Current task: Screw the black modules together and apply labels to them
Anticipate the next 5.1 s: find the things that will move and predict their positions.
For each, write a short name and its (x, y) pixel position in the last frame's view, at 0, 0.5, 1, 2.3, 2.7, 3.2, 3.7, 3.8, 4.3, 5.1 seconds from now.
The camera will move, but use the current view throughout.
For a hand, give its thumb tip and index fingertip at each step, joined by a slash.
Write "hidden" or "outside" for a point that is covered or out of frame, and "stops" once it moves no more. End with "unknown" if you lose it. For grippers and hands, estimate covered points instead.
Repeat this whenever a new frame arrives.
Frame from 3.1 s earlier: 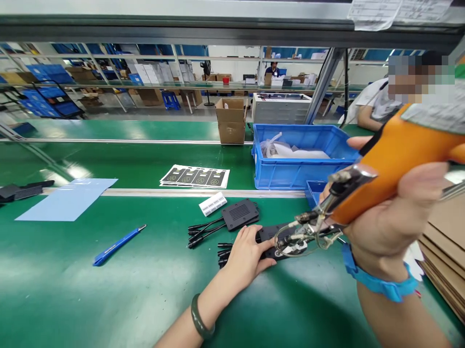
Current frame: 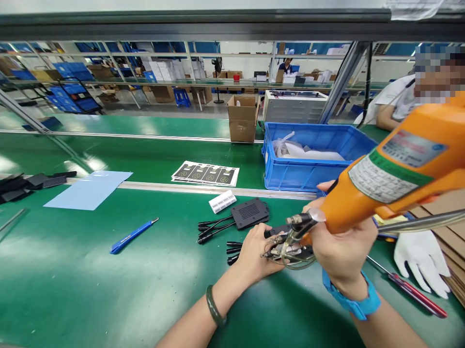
orange electric screwdriver: (371, 186) outside (426, 176) outside (379, 160) (384, 170) (375, 150) (372, 143) (340, 164) (388, 182)
black module with cables: hidden (271, 219) (248, 209) stops
right hand: (311, 204)/(314, 205) (415, 175)/(423, 152) (379, 190)/(363, 187) outside (368, 170)/(341, 168) (374, 185)/(342, 177) unknown

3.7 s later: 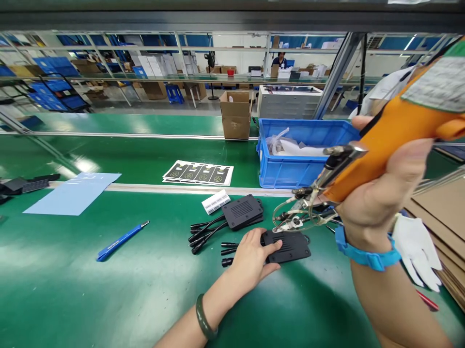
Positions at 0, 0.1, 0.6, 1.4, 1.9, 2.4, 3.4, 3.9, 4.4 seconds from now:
orange electric screwdriver: (370, 148) (367, 141) (334, 163) (384, 183) (386, 209) (364, 135) (317, 158) (323, 168) (321, 166)

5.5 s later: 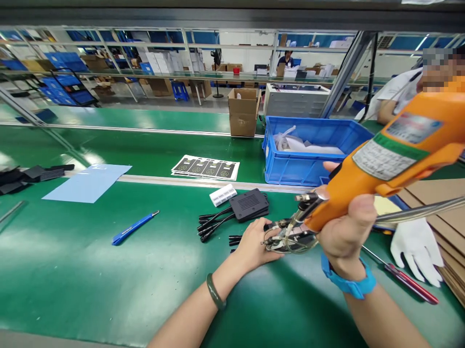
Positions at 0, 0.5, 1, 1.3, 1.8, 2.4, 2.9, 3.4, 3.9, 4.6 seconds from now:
orange electric screwdriver: (371, 169) (355, 192) outside (416, 167) (401, 186) (432, 132) (365, 156) (438, 136) (348, 156) (443, 148)
black module with cables: hidden (278, 232) (248, 197) stops
right hand: (365, 191)/(327, 176) (338, 217)/(308, 209) outside/(435, 127) (411, 183)/(366, 172) (388, 209)/(352, 195) (437, 149)/(381, 147) (362, 171)/(334, 167) (450, 154)/(391, 135) (340, 171)/(314, 167) outside/(388, 147)

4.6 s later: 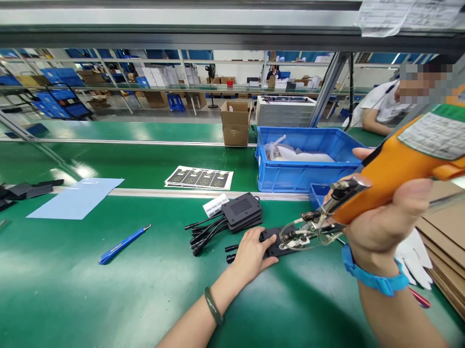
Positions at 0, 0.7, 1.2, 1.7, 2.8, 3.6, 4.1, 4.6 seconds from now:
orange electric screwdriver: (403, 162) (372, 172) (344, 191) (395, 155) (382, 152) (318, 193) (444, 166) (346, 141)
black module with cables: (280, 241) (280, 240) (279, 239) (286, 244) (288, 244) (281, 240) (268, 225) (247, 207)
left hand: (276, 263)/(275, 237) (276, 262)/(275, 238) (277, 263)/(275, 240) (279, 264)/(279, 242) (279, 261)/(279, 242) (280, 257)/(277, 232) (254, 245)/(255, 216) (247, 222)/(246, 210)
right hand: (432, 180)/(361, 160) (375, 192)/(333, 180) (331, 208)/(309, 208) (407, 169)/(346, 157) (369, 176)/(331, 160) (309, 215)/(288, 212) outside/(394, 149) (352, 176)/(347, 157)

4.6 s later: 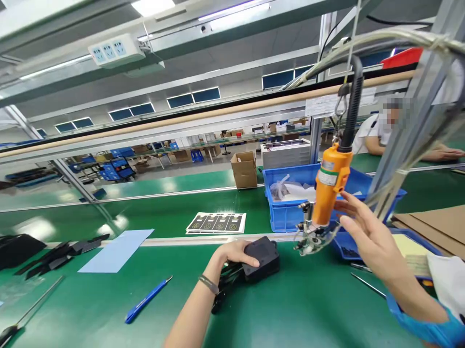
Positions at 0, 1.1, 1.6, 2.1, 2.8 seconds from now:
orange electric screwdriver: (329, 184) (321, 175) stops
stack of black modules with cables: (260, 262) (276, 312) (276, 298) (275, 291) (284, 315)
left hand: (261, 268)/(261, 254) outside/(254, 275) (263, 315)/(255, 281) (251, 306)/(254, 282) (284, 347)/(259, 286)
right hand: (342, 215)/(337, 196) outside/(289, 276) (287, 340)/(291, 284) (288, 344)/(285, 286) (287, 347)/(291, 278)

